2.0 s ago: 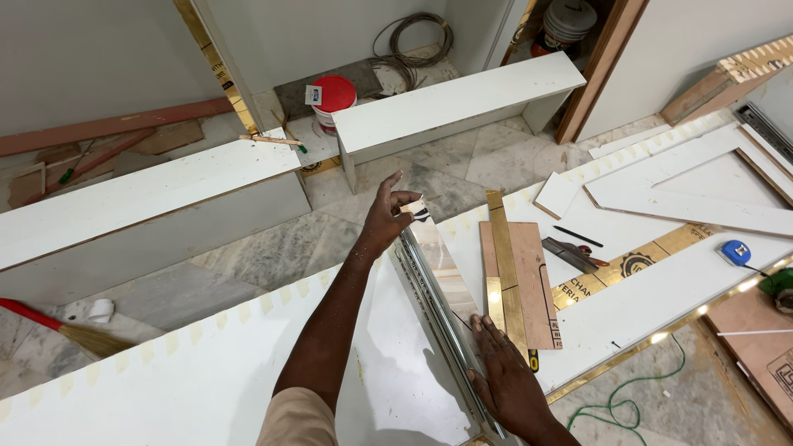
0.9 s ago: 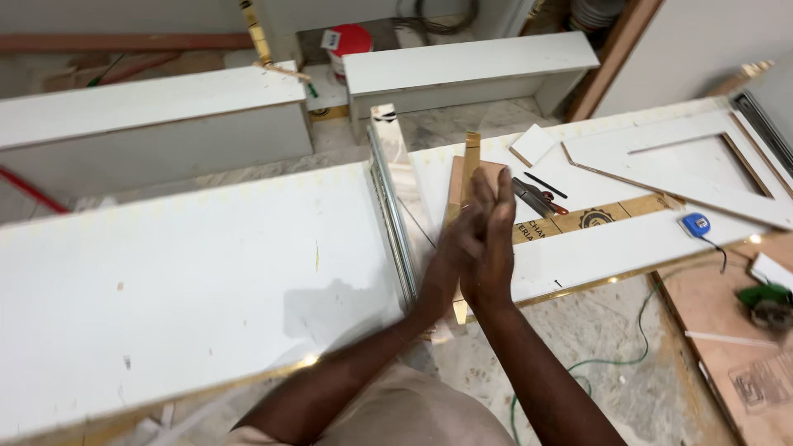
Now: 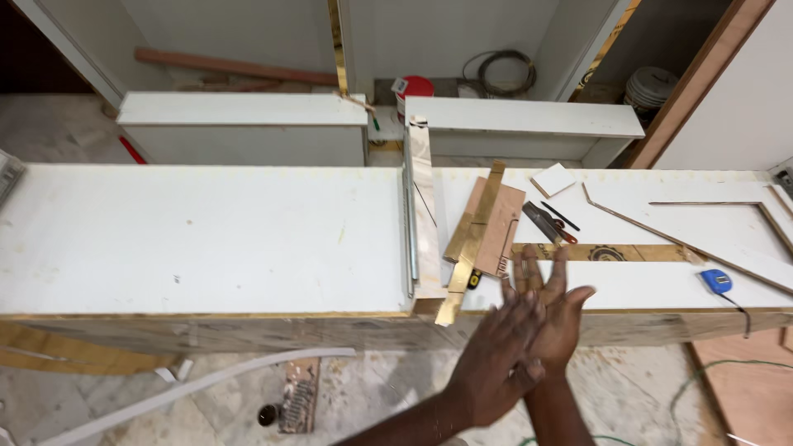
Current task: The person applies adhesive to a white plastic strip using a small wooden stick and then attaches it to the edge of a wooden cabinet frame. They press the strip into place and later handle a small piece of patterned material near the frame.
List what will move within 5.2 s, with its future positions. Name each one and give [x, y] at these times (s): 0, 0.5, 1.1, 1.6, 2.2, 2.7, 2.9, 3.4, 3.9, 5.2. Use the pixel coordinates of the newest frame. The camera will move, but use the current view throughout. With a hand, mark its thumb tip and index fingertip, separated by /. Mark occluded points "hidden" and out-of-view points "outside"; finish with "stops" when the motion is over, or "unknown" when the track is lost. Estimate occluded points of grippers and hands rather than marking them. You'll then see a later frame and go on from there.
left hand: [546, 362]/[539, 302] [518, 427]/[500, 360] [512, 369]/[502, 321] [492, 362]/[462, 307] [455, 403]/[419, 334] [483, 391]/[454, 300] [546, 401]/[518, 305] outside/[632, 397] [656, 344]/[656, 280] outside
right hand: [594, 294]/[557, 250] [539, 320]/[513, 287] [560, 297]/[517, 236] [479, 275]/[433, 251] [446, 286]/[408, 261] [480, 354]/[458, 299] [537, 369]/[536, 308] [684, 364]/[674, 327] [610, 408]/[607, 357] outside

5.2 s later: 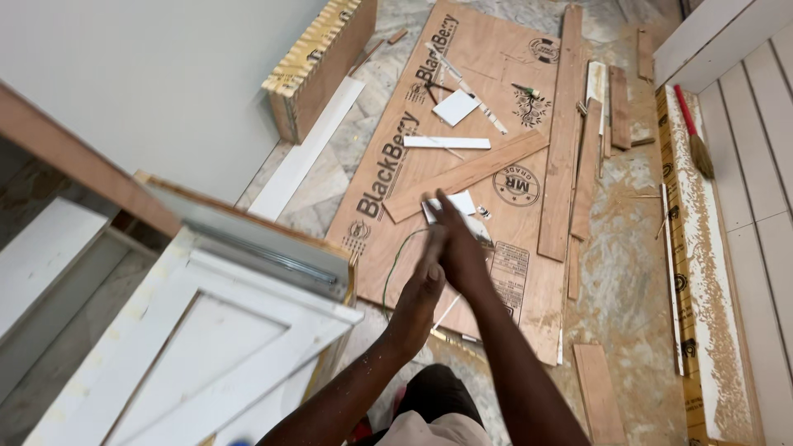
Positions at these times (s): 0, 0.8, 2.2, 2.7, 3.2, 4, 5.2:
left hand: [430, 265]/[428, 222] [448, 231]/[424, 186] [240, 328]/[201, 313] [166, 406]/[121, 420] outside outside outside
right hand: [424, 233]/[430, 190] [442, 181]/[430, 199] [215, 277]/[213, 302] [97, 397]/[131, 395] outside outside outside

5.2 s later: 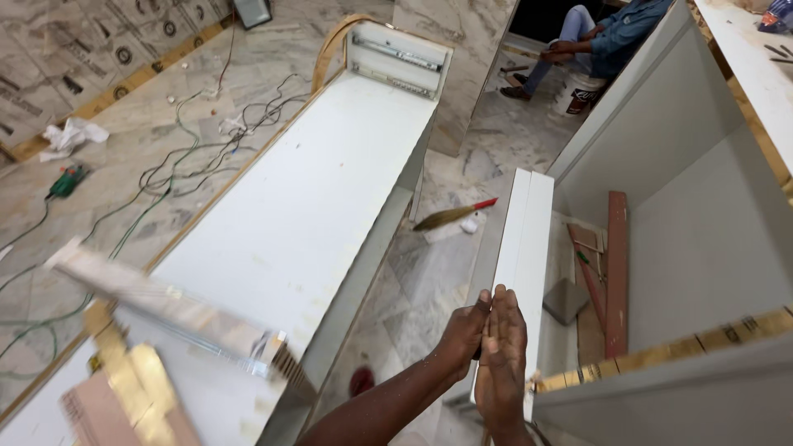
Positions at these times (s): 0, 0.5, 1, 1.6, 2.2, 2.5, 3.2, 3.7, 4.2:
green and yellow printed bag: hidden hidden hidden outside outside outside outside [290, 112] [283, 164]
left hand: [484, 293]/[495, 325] [480, 261]/[483, 268] [485, 185]/[492, 202] [520, 180]/[525, 189] [457, 201]/[474, 217] [434, 187]/[461, 189] [384, 108]/[390, 106] [276, 100]/[219, 83] [285, 165]/[279, 168]
right hand: [496, 336]/[514, 292] [517, 274]/[507, 251] [529, 203]/[511, 187] [558, 183]/[543, 172] [486, 198]/[475, 188] [474, 186]/[459, 172] [422, 116]/[399, 93] [325, 102]/[311, 85] [278, 160]/[265, 152]

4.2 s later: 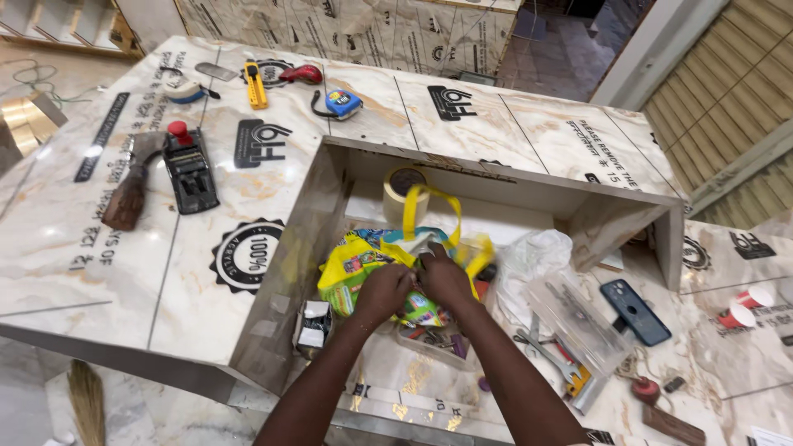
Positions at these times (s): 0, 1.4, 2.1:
green and yellow printed bag: [378, 275] [416, 317] [416, 317]
masking tape roll: [406, 186] [427, 230] [483, 219]
masking tape roll: [404, 211] hidden [423, 257]
left hand: [411, 275]/[409, 271] [437, 284]/[431, 217] [432, 284]/[414, 216]
right hand: [419, 266]/[424, 250] [438, 255]/[434, 260] [529, 235]/[511, 233]

